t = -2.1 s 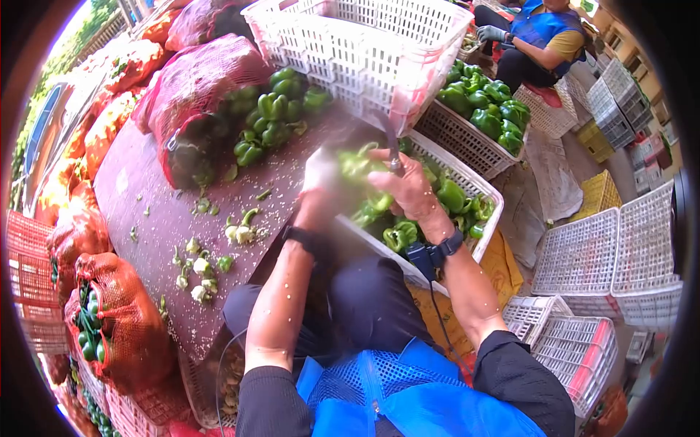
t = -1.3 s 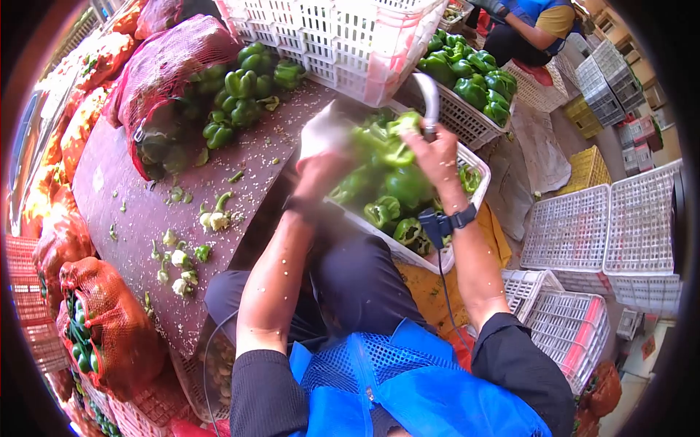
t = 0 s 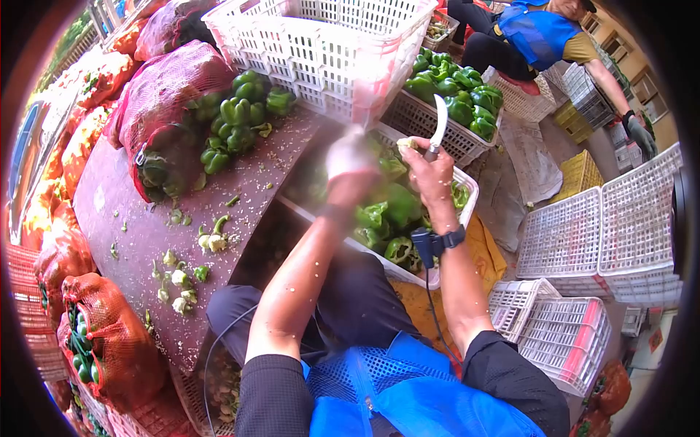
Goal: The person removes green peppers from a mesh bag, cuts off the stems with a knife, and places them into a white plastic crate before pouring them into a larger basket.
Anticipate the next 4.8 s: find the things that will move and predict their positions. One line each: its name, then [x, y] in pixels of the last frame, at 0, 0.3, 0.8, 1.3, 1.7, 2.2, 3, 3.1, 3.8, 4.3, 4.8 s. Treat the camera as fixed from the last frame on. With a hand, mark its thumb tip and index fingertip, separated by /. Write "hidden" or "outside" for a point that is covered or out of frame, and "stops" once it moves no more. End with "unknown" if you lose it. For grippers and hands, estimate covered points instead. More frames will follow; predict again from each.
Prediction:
curved knife: [440, 126] [389, 131] [355, 135] [317, 142] [284, 149] [292, 142] [392, 140] [414, 153] [380, 179] [413, 144] [392, 137]
green bell pepper: hidden hidden [237, 108] [254, 138] [288, 165] [292, 169] [299, 171] [308, 174] [367, 182] [385, 161] hidden
left hand: [376, 154]/[363, 137] [366, 164]/[366, 145] [192, 192]/[195, 181] [224, 149]/[242, 149] [266, 150]/[280, 155] [270, 153]/[283, 151] [266, 144]/[308, 155] [279, 145]/[325, 161] [366, 196]/[360, 189] [379, 170]/[370, 157] [376, 180]/[376, 164]
right hand: [404, 150]/[407, 143] [371, 161]/[372, 144] [235, 119]/[250, 90] [266, 141]/[260, 128] [284, 192]/[292, 154] [295, 187]/[297, 159] [364, 177]/[360, 163] [390, 185]/[389, 169] [376, 208]/[380, 176] [399, 168]/[403, 161] [378, 170]/[378, 151]

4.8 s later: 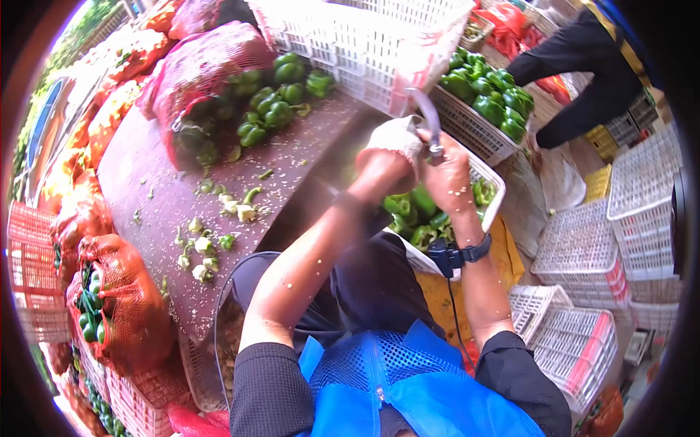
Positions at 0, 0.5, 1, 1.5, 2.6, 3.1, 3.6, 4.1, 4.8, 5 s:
curved knife: [430, 122] [362, 90] [321, 75] [334, 85] [378, 122] [348, 125] [388, 131] [454, 141] hidden hidden
green bell pepper: [319, 84] [319, 84] [317, 91] [337, 130] [307, 138] [332, 140] [365, 152] [344, 149] [358, 167] [359, 166]
left hand: [411, 163]/[412, 149] [242, 139]/[245, 136] [261, 142]/[264, 136] [343, 143]/[337, 119] [292, 118]/[308, 117] [313, 122]/[318, 117] [358, 151]/[364, 142] [325, 123]/[342, 138] [366, 177]/[366, 166] [346, 195]/[349, 177]
right hand: [415, 153]/[416, 135] [314, 98]/[319, 73] [315, 95]/[325, 84] [343, 113]/[332, 128] [374, 154]/[379, 150] [355, 159]/[362, 129] [368, 162]/[369, 144] [420, 153]/[420, 145] [373, 168]/[366, 151] [368, 162]/[363, 147]

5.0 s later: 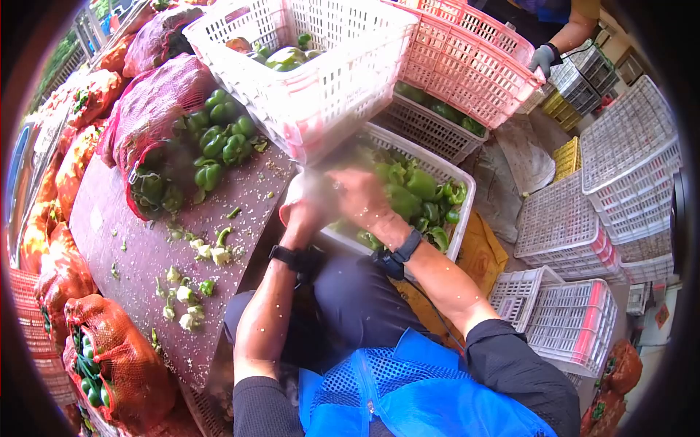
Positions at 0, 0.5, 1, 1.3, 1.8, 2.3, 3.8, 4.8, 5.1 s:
curved knife: hidden hidden [356, 122] [388, 140] [251, 154] hidden [303, 227] [280, 184] [278, 186]
green bell pepper: hidden hidden hidden hidden hidden [230, 148] [281, 187] [297, 197] [296, 197]
left hand: [317, 222]/[317, 204] [335, 194]/[322, 192] [319, 176]/[311, 157] [244, 154]/[274, 156] [199, 198]/[193, 196] [156, 226]/[156, 218] [241, 171]/[266, 161] [276, 188]/[272, 182] [269, 188]/[275, 188]
right hand: [335, 187]/[327, 173] [357, 161]/[357, 151] [339, 155]/[340, 142] [367, 181]/[363, 170] [254, 180]/[254, 160] [235, 164]/[234, 132] [309, 215]/[303, 207] [291, 210]/[288, 183] [289, 219]/[287, 184]

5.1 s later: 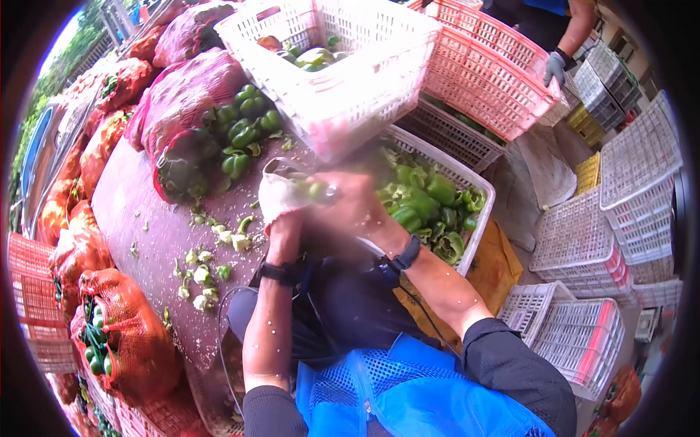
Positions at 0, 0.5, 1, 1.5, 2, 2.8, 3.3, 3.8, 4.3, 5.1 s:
curved knife: [301, 178] [396, 179] [315, 186] [314, 135] [300, 137] [331, 141] [406, 134] [346, 145] [366, 48] [341, 56]
white plastic crate with pink corners: [328, 71] [328, 71] [328, 71] [328, 71] [328, 71] [328, 71] [328, 71] [328, 71] [318, 60] [310, 59]
green bell pepper: [317, 190] [278, 176] [317, 185] [301, 173] [284, 161] [307, 165] hidden hidden hidden hidden
left hand: [293, 181]/[299, 181] [241, 154]/[278, 154] [316, 200]/[313, 185] [305, 167]/[303, 162] [287, 166]/[275, 155] [303, 180]/[304, 171] [351, 167]/[338, 158] [343, 152]/[339, 148] [239, 168]/[245, 166] [244, 57]/[246, 47]
right hand: [309, 210]/[310, 177] [392, 213]/[396, 192] [313, 203]/[311, 166] [297, 178]/[303, 162] [284, 180]/[288, 160] [313, 189]/[315, 172] [368, 166]/[382, 149] [329, 178]/[333, 155] [331, 77]/[382, 55] [315, 84]/[359, 44]

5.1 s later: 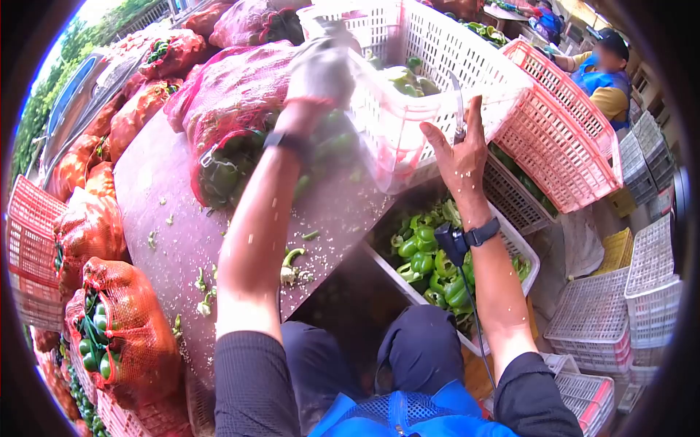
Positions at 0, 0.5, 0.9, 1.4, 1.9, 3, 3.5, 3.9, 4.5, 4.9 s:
curved knife: [458, 105] [504, 147] [490, 106] [485, 94] [487, 54] hidden [348, 196] [443, 222] [459, 268] [433, 262]
white plastic crate with pink corners: [416, 93] [421, 106] [402, 95] [387, 88] [376, 74] stops
green bell pepper: hidden hidden hidden [355, 189] [355, 189] [342, 200] [378, 232] [399, 252] [418, 276] [446, 291]
left hand: [340, 65]/[344, 54] [390, 107]/[387, 107] [368, 83]/[374, 81] [367, 81]/[376, 73] [401, 55]/[389, 49] [251, 246]/[254, 227] [357, 231]/[359, 222] [381, 223]/[385, 209] [369, 209]/[403, 228] [430, 269]/[417, 244]
right hand: [422, 128]/[479, 97] [453, 162]/[502, 132] [442, 123]/[487, 92] [445, 111]/[476, 82] [467, 73]/[471, 49] [340, 217]/[343, 182] [379, 246]/[373, 200] [446, 260]/[431, 260] [441, 309]/[458, 262] [415, 288]/[431, 245]

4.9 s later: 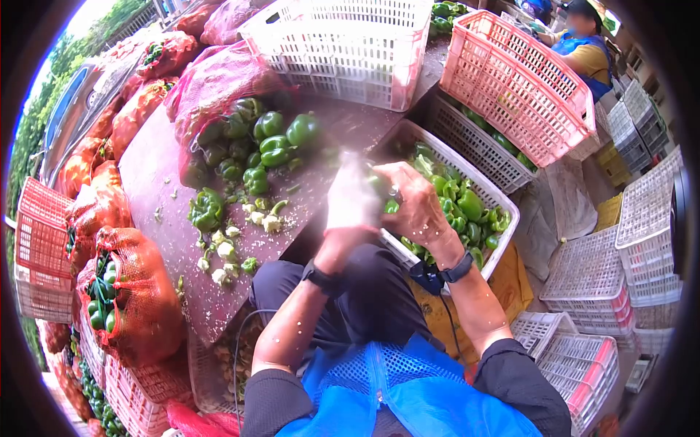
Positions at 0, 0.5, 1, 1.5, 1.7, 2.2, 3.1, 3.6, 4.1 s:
curved knife: [383, 184] [392, 173] [506, 183] [454, 203] [455, 190] [534, 192] [322, 110] [321, 106] [331, 138]
green bell pepper: [382, 191] [386, 193] [413, 186] [454, 200] [454, 194] hidden hidden hidden hidden
large green bell pepper: [304, 131] [304, 131] [304, 131] [304, 131] [304, 131] [304, 131] [304, 131] [306, 128] [311, 150]
left hand: [387, 197]/[371, 174] [384, 197]/[369, 182] [392, 155]/[410, 172] [438, 222]/[435, 221] [439, 213]/[437, 206] [444, 197]/[440, 206] [250, 180]/[249, 171] [289, 139]/[292, 138] [314, 169]/[302, 135]
right hand: [371, 210]/[377, 167] [377, 215]/[385, 179] [466, 207]/[474, 193] [447, 219]/[451, 201] [450, 212]/[457, 203] [501, 204]/[503, 204] [309, 134]/[331, 119] [305, 136]/[316, 122] [308, 176]/[318, 130]

